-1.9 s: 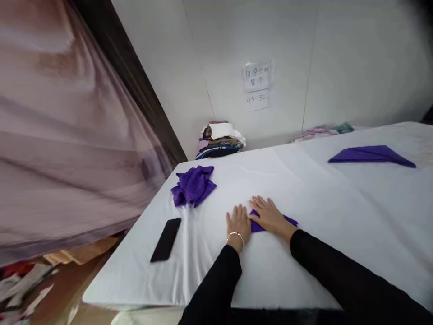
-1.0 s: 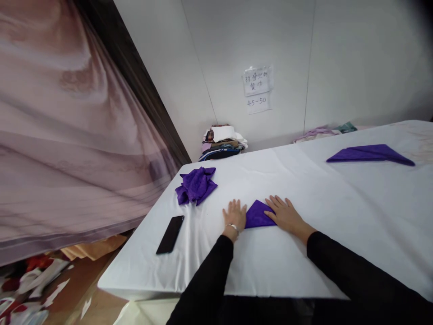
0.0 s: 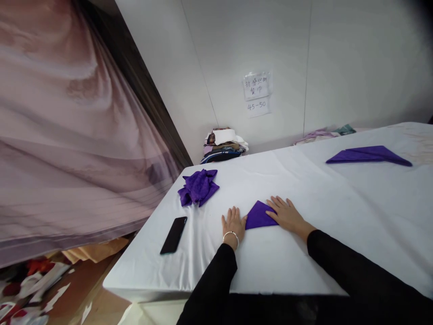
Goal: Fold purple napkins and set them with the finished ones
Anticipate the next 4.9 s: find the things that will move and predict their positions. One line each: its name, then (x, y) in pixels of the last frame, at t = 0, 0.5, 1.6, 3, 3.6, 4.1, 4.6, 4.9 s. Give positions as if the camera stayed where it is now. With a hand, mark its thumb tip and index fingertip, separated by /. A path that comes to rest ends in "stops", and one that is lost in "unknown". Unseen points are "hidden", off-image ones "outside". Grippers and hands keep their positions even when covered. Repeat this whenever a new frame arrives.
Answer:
left hand: (245, 216)/(238, 208) (253, 228)/(252, 216) (259, 219)/(264, 216) (259, 238)/(267, 229) (259, 255)/(264, 245) (267, 249)/(267, 249) (244, 211)/(245, 209) (244, 204)/(246, 205)

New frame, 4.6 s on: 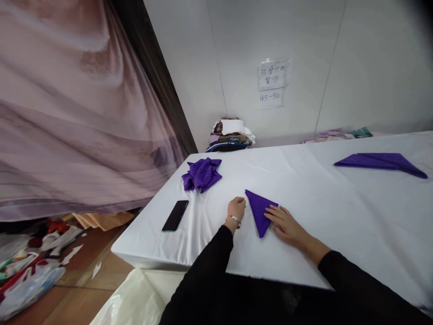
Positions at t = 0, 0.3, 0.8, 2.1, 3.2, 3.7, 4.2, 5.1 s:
left hand: (243, 201)/(245, 200) (244, 196)/(246, 197) (246, 196)/(248, 196) (248, 197)/(250, 193) (248, 198)/(249, 191) (242, 193)/(245, 189) (244, 196)/(248, 193) (247, 196)/(248, 192)
right hand: (273, 225)/(263, 215) (265, 204)/(261, 196) (259, 200)/(255, 194) stops

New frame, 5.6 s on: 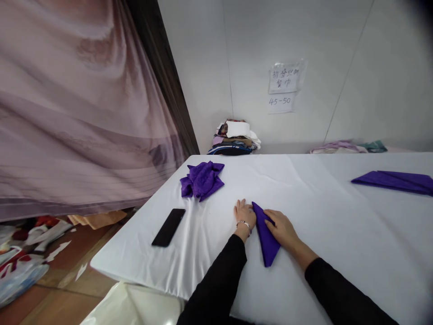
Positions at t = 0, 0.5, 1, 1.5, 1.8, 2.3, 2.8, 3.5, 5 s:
left hand: (252, 211)/(254, 208) (256, 207)/(255, 206) (253, 203)/(254, 205) (254, 203)/(253, 204) (255, 203)/(255, 204) (253, 199)/(254, 200) (267, 213)/(262, 201) (253, 202)/(251, 198) (240, 255)/(247, 251)
right hand: (267, 220)/(262, 211) (267, 220)/(262, 211) (267, 220)/(262, 212) (267, 220)/(262, 212) (265, 221)/(261, 209) (259, 228)/(256, 214) (260, 229)/(256, 213) (260, 228)/(257, 213) (268, 243)/(267, 229)

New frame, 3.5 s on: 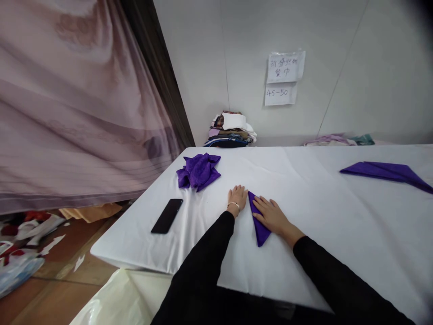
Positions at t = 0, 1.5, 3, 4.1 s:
folded purple napkin: (260, 218) (258, 223) (266, 207) (261, 220)
left hand: (247, 191)/(246, 187) (236, 237)/(242, 234) (246, 220)/(248, 218) (236, 230)/(240, 222)
right hand: (254, 214)/(251, 201) (262, 226)/(260, 215) (279, 203)/(273, 197) (271, 241)/(265, 223)

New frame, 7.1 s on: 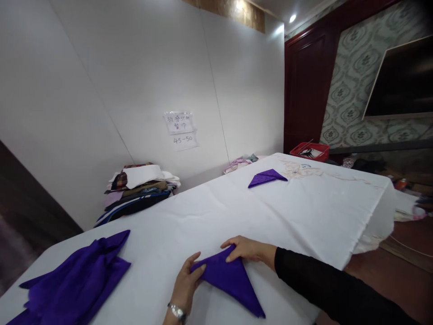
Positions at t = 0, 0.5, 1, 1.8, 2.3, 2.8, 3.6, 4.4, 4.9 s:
folded purple napkin: (230, 275) (240, 261) (238, 232) (240, 271) (234, 244) (234, 240) stops
left hand: (204, 263)/(200, 254) (227, 235)/(220, 223) (234, 243)/(231, 240) (220, 261)/(223, 257) (221, 211)/(218, 208) (228, 213)/(228, 214) (221, 212)/(223, 214) stops
right hand: (228, 262)/(220, 247) (240, 254)/(232, 249) (241, 224)/(238, 221) (260, 265)/(244, 253) (247, 253)/(239, 244) (245, 245)/(234, 228) (226, 224)/(221, 213) (225, 224)/(220, 214) (225, 223)/(219, 216)

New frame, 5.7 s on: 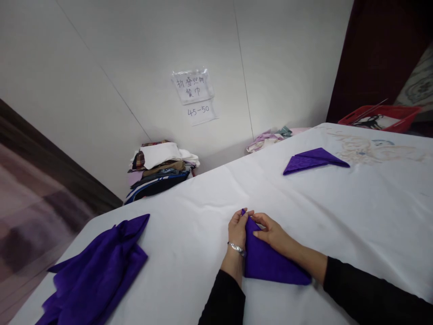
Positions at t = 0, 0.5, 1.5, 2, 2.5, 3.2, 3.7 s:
folded purple napkin: (266, 257) (265, 256) (266, 177) (270, 171) (274, 166) stops
left hand: (249, 212)/(247, 210) (246, 212)/(240, 208) (246, 212)/(236, 204) (247, 212)/(240, 206) (247, 213)/(241, 206) (248, 213)/(243, 207) (248, 214)/(244, 208)
right hand: (254, 234)/(250, 218) (253, 237)/(258, 238) (266, 172)/(266, 171) unknown

